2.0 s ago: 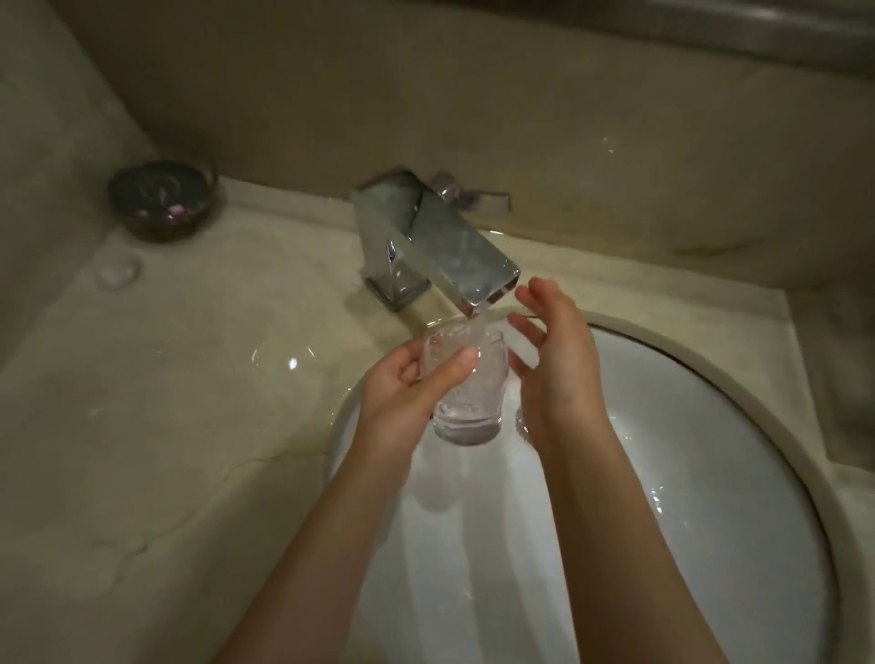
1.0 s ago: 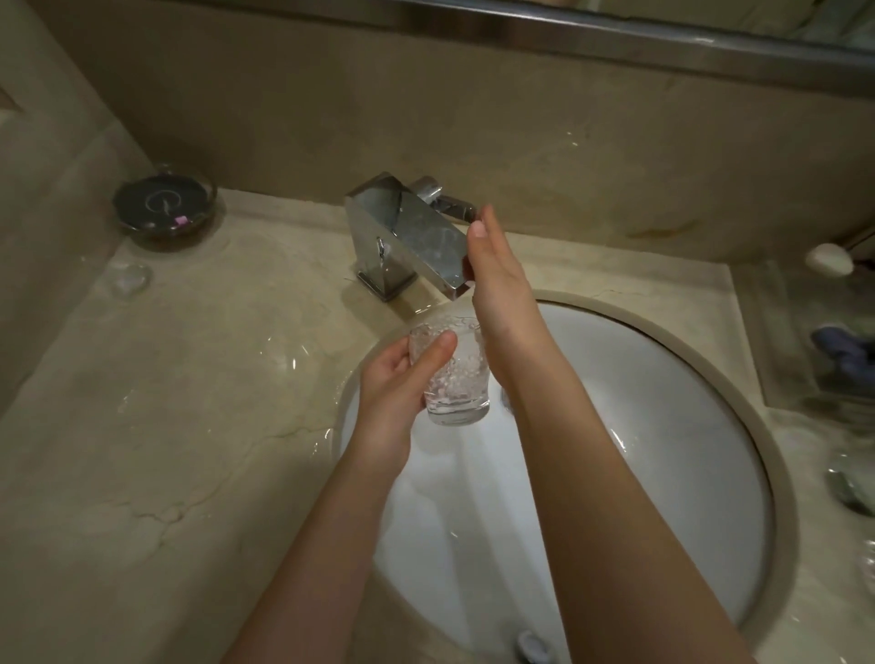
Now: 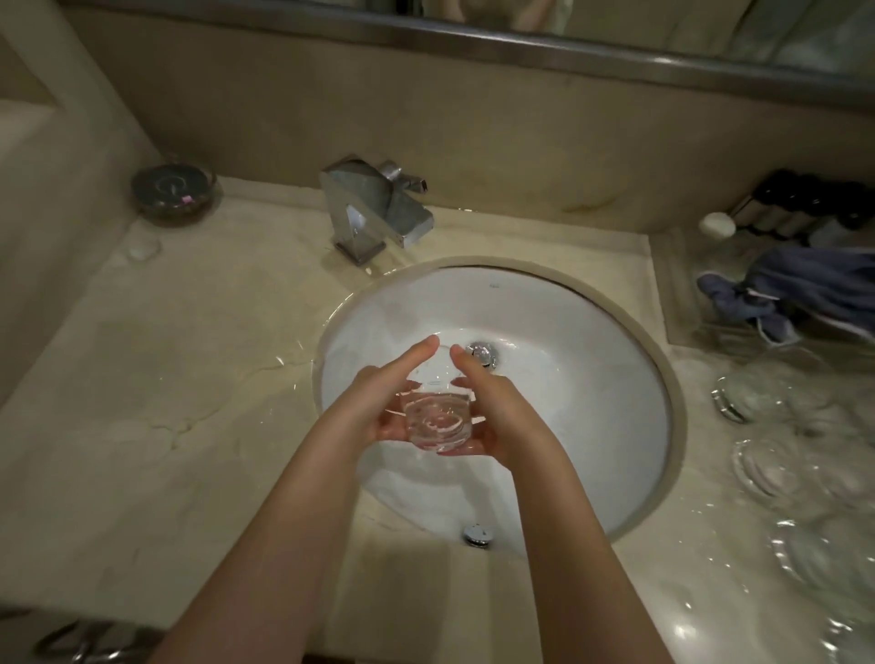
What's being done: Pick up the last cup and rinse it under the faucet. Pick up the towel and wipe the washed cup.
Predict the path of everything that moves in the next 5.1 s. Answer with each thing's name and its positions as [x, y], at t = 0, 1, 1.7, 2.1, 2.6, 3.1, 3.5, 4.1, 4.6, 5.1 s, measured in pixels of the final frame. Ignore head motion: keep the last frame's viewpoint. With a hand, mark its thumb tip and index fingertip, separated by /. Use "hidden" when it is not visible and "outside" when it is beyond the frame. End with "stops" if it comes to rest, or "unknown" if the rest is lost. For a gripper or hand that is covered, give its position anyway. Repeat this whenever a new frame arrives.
clear drinking glass: [437, 403] [511, 430] [735, 390] [756, 324] [693, 330] [572, 315] [350, 431] [365, 500] [400, 531] [425, 475]
blue-gray towel: [800, 290] [800, 290] [800, 290] [800, 290] [737, 285] [673, 185] [495, 414] [497, 438] [485, 444] [490, 436]
left hand: [443, 338]/[433, 382] [552, 402]/[518, 338] [841, 375]/[734, 302] [807, 299]/[721, 252] [726, 314]/[662, 262] [634, 299]/[529, 214] [358, 418]/[347, 312] [343, 388]/[389, 375] [387, 484]/[436, 345] [417, 421]/[455, 346]
right hand: [446, 349]/[442, 386] [544, 403]/[529, 395] [796, 363]/[783, 351] [782, 265]/[796, 232] [782, 226]/[787, 208] [845, 34]/outside [541, 334]/[564, 323] [527, 403]/[639, 408] [560, 378]/[544, 376] [652, 317]/[607, 339]

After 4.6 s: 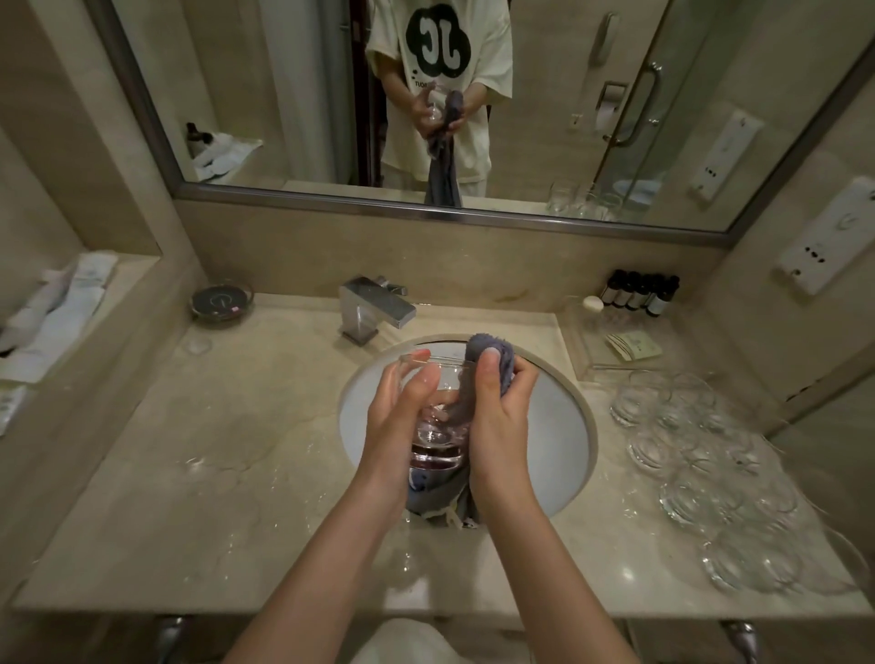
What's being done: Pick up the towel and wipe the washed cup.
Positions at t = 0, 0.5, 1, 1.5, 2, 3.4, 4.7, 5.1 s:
clear drinking glass: [439, 412] [446, 388] [457, 360] [468, 353] [474, 356] [446, 378] [443, 390] [435, 400]
blue-gray towel: [465, 438] [467, 429] [480, 411] [481, 416] [485, 419] [458, 454] [459, 468] [459, 476]
left hand: [441, 370]/[441, 352] [448, 351]/[449, 351] [490, 344]/[454, 323] [498, 349]/[451, 314] [503, 360]/[454, 324] [418, 317]/[431, 333] [422, 335]/[422, 350] [406, 351]/[416, 365]
right hand: [487, 348]/[484, 356] [511, 326]/[502, 337] [532, 306]/[522, 318] [549, 315]/[534, 328] [552, 316]/[533, 327] [431, 477]/[420, 369] [423, 403]/[402, 399] [417, 429]/[399, 409]

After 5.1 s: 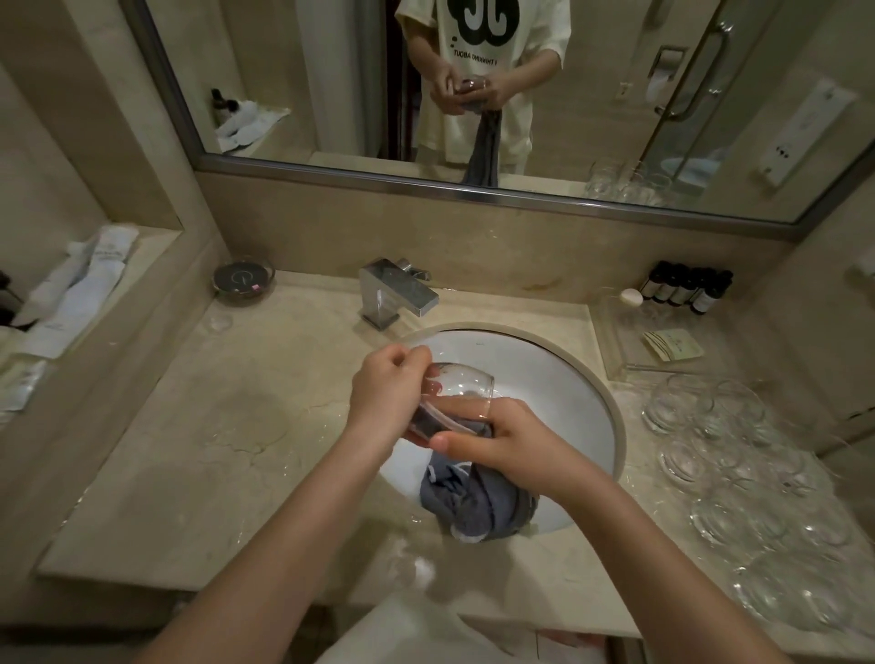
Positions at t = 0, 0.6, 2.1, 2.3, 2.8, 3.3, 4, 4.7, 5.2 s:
clear drinking glass: [453, 403] [460, 402] [446, 402] [436, 404] [422, 432] [407, 440] [395, 434] [444, 420] [450, 420]
blue-gray towel: [474, 486] [490, 489] [490, 489] [469, 495] [465, 515] [453, 524] [465, 479] [486, 433] [494, 448]
left hand: [425, 348]/[434, 364] [428, 343]/[442, 354] [417, 347]/[430, 360] [418, 322]/[428, 364] [422, 359]/[424, 399] [389, 381]/[403, 411] [400, 393]/[421, 383] [427, 386]/[437, 400] [450, 396]/[467, 411]
right hand: [432, 436]/[413, 413] [449, 438]/[419, 417] [444, 443]/[410, 407] [422, 455]/[395, 409] [405, 483]/[378, 448] [384, 495]/[368, 463] [408, 454]/[397, 397] [484, 393]/[500, 341] [516, 377]/[513, 347]

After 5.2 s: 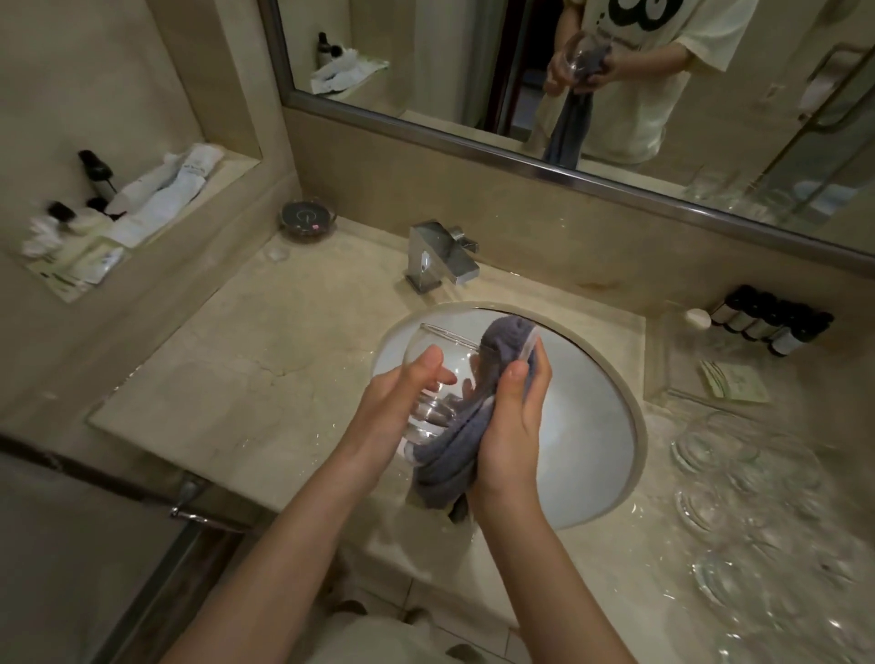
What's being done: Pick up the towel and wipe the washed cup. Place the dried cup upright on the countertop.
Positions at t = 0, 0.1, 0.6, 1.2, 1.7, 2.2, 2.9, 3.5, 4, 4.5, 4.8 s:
clear drinking glass: [440, 382] [430, 378] [323, 307] [276, 311] [276, 274] [302, 261] stops
blue-gray towel: [470, 418] [458, 412] [330, 343] [320, 364] [334, 364] [335, 354] [372, 377] [544, 521] [656, 590] [661, 588] [665, 580]
left hand: [435, 353]/[460, 378] [417, 342]/[443, 359] [308, 264]/[342, 288] [280, 324]/[292, 281] [296, 281]/[279, 247] [316, 271]/[302, 238] [356, 266]/[353, 239] [567, 446]/[566, 433] [709, 537]/[715, 501] [736, 464]/[711, 411] [755, 473]/[717, 403]
right hand: [512, 353]/[519, 322] [500, 350]/[505, 314] [363, 279]/[384, 254] [352, 295]/[361, 290] [380, 308]/[383, 297] [377, 297]/[388, 289] [425, 322]/[436, 318] [637, 488]/[634, 471] [765, 564]/[717, 540] [743, 558]/[718, 539] [743, 554]/[720, 526]

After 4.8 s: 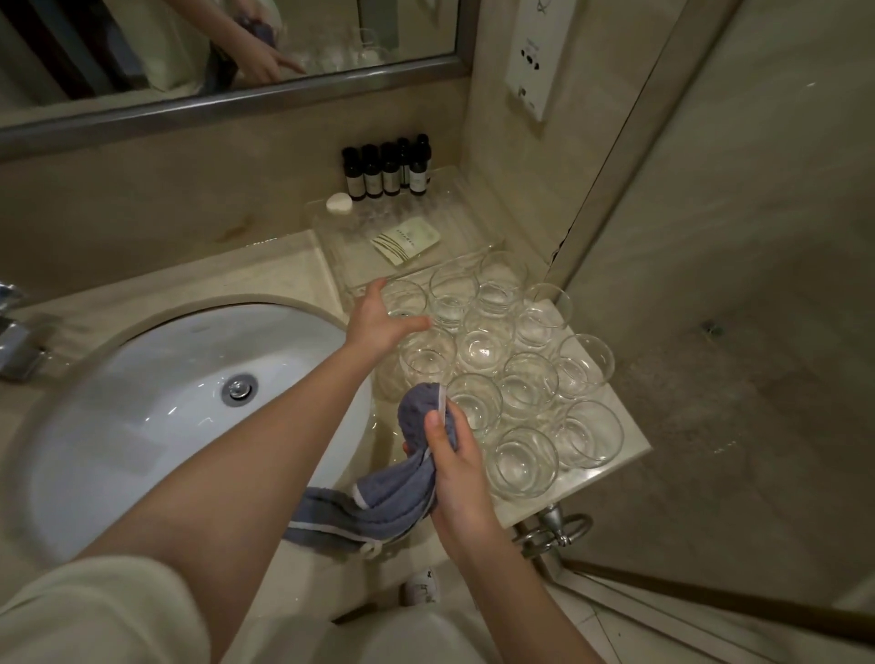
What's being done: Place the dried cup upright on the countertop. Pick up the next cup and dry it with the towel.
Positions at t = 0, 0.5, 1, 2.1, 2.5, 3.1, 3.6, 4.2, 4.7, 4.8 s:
clear drinking glass: [403, 307] [403, 307] [314, 332] [176, 422] [112, 450] outside outside outside outside outside
blue-gray towel: [391, 485] [393, 482] [344, 473] [177, 509] [115, 540] outside outside outside outside outside
left hand: [434, 319]/[385, 276] [430, 311]/[385, 283] [326, 318]/[291, 298] [167, 429]/[147, 386] outside/[80, 410] outside outside outside outside outside
right hand: [425, 415]/[420, 392] [424, 409]/[423, 395] [393, 386]/[402, 356] [177, 413]/[193, 361] [112, 428]/[133, 371] outside outside outside outside outside

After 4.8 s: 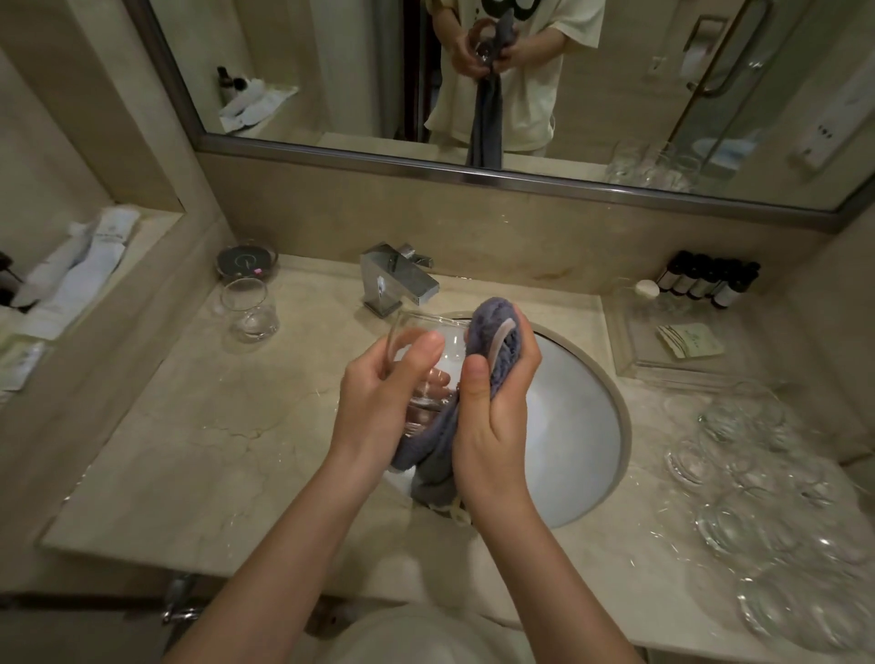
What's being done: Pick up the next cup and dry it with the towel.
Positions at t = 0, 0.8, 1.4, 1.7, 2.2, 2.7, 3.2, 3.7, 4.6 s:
clear drinking glass: [425, 371] [409, 359] [408, 376] [406, 380] [399, 367] [424, 367] [441, 348] [432, 352] [416, 352]
blue-gray towel: [458, 404] [437, 409] [459, 402] [450, 430] [434, 438] [434, 449] [431, 447] [444, 441] [426, 451]
left hand: [437, 343]/[443, 337] [427, 329]/[427, 348] [380, 328]/[410, 342] [355, 322]/[404, 348] [367, 327]/[379, 334] [393, 319]/[406, 327] [409, 259]/[423, 299] [429, 277]/[432, 288] [413, 282]/[411, 316]
right hand: [471, 341]/[495, 302] [461, 324]/[477, 289] [492, 323]/[494, 308] [437, 357]/[432, 334] [399, 414]/[403, 370] [380, 421]/[383, 356] [407, 392]/[409, 335] [412, 384]/[404, 359] [387, 394]/[381, 333]

